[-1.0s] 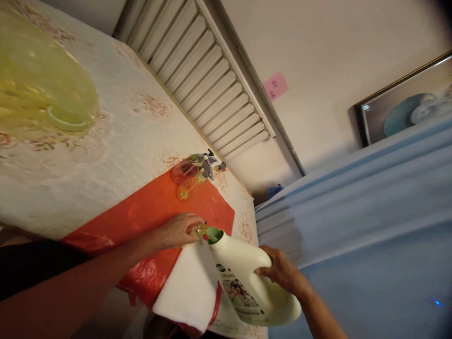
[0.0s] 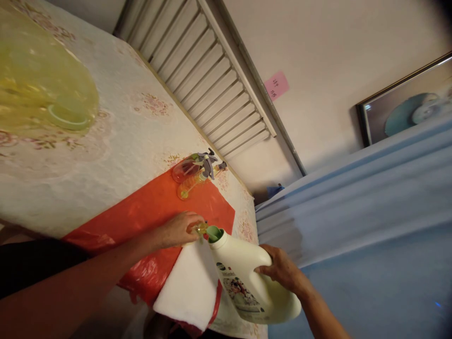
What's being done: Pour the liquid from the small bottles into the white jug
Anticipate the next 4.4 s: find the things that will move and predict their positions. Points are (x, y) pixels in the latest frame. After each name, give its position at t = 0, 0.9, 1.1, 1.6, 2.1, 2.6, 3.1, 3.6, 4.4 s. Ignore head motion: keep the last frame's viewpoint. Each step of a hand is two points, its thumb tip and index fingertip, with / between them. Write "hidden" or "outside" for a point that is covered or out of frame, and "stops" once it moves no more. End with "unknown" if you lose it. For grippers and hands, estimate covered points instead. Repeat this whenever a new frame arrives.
white detergent jug with green spout: (251, 279) (250, 279) (250, 279) (251, 279) (250, 279) (249, 279) (247, 277) (245, 276) (242, 270)
right hand: (256, 269)/(255, 260) (256, 269)/(255, 260) (256, 270)/(254, 259) (256, 269)/(254, 260) (256, 269)/(254, 259) (255, 269)/(253, 260) (253, 270)/(252, 261) (251, 267)/(251, 259) (248, 263)/(249, 256)

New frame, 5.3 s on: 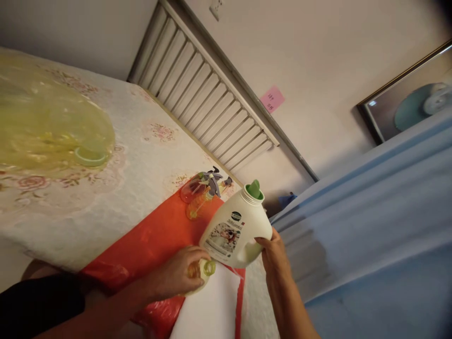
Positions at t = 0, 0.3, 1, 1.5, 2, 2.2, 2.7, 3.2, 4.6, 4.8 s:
white detergent jug with green spout: (237, 229) (211, 219) (193, 215) stops
small clear yellow bottle: (201, 271) (200, 278) (199, 274) (195, 277) stops
grey trigger spray head: hidden hidden (216, 250) (213, 248) (234, 248) (254, 251) (275, 261) (277, 254) (218, 259) (225, 256)
left hand: (199, 280)/(211, 265) (199, 285)/(211, 274) (197, 281)/(210, 267) (194, 290)/(207, 258) (190, 290)/(198, 255) (191, 289)/(196, 256) stops
right hand: (256, 237)/(257, 226) (232, 230)/(234, 219) (216, 232)/(220, 219) (220, 253)/(216, 248) (242, 252)/(238, 244) (256, 256)/(255, 248) (269, 261)/(267, 251) (269, 255)/(267, 243) (217, 271)/(216, 261) (223, 267)/(222, 254)

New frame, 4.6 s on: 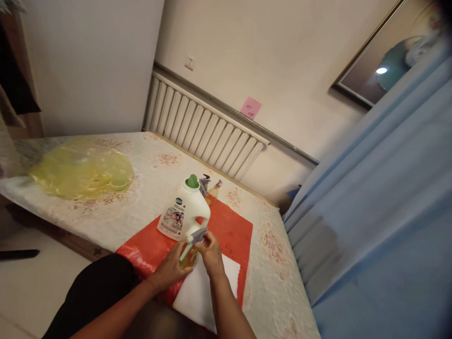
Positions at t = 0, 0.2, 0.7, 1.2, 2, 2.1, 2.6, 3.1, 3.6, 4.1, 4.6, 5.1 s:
right hand: (197, 244)/(196, 237) (200, 240)/(200, 232) (194, 248)/(195, 242) (193, 250)/(195, 243) (189, 246)/(196, 244) (189, 247)/(195, 244) (194, 248)/(194, 245) (191, 247)/(198, 247) (196, 248)/(193, 242) (194, 248)/(198, 250) (208, 264)/(208, 258) (239, 276)/(234, 275)

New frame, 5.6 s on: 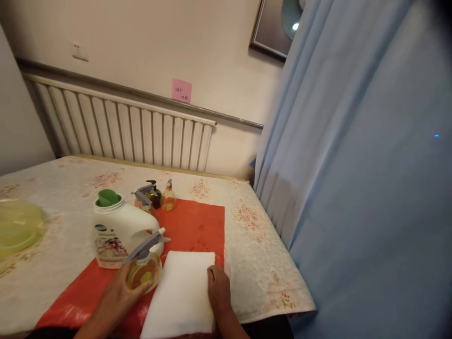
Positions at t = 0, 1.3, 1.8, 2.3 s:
small clear yellow bottle: (145, 272) (223, 202) (222, 203) (220, 205)
grey trigger spray head: (146, 246) (225, 187) stops
left hand: (150, 275)/(140, 258) (225, 204)/(219, 197) (220, 210)/(217, 204) (178, 259)/(179, 260)

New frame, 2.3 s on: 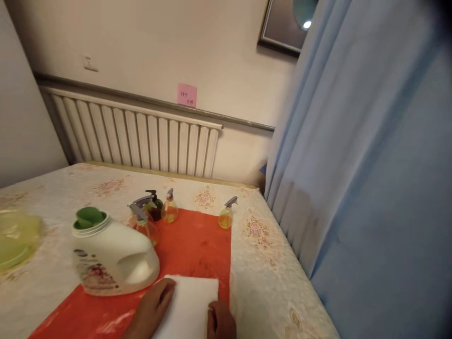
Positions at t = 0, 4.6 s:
small clear yellow bottle: (148, 233) (183, 241)
grey trigger spray head: (139, 214) (191, 217)
left hand: (174, 288)/(176, 289) (160, 298)/(168, 277)

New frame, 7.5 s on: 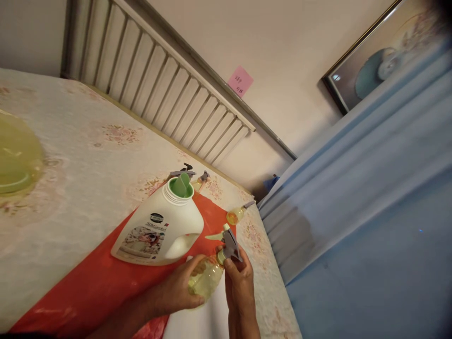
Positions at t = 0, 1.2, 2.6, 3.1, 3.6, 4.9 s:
small clear yellow bottle: (206, 278) (205, 276) hidden (182, 287) stops
grey trigger spray head: (230, 245) (237, 235) (220, 241) (211, 241) (208, 245) (198, 254)
right hand: (227, 258)/(228, 239) (232, 249)/(235, 239) (226, 240)/(226, 243) (214, 237)/(214, 236) (209, 245)/(210, 240) (177, 236)/(177, 227)

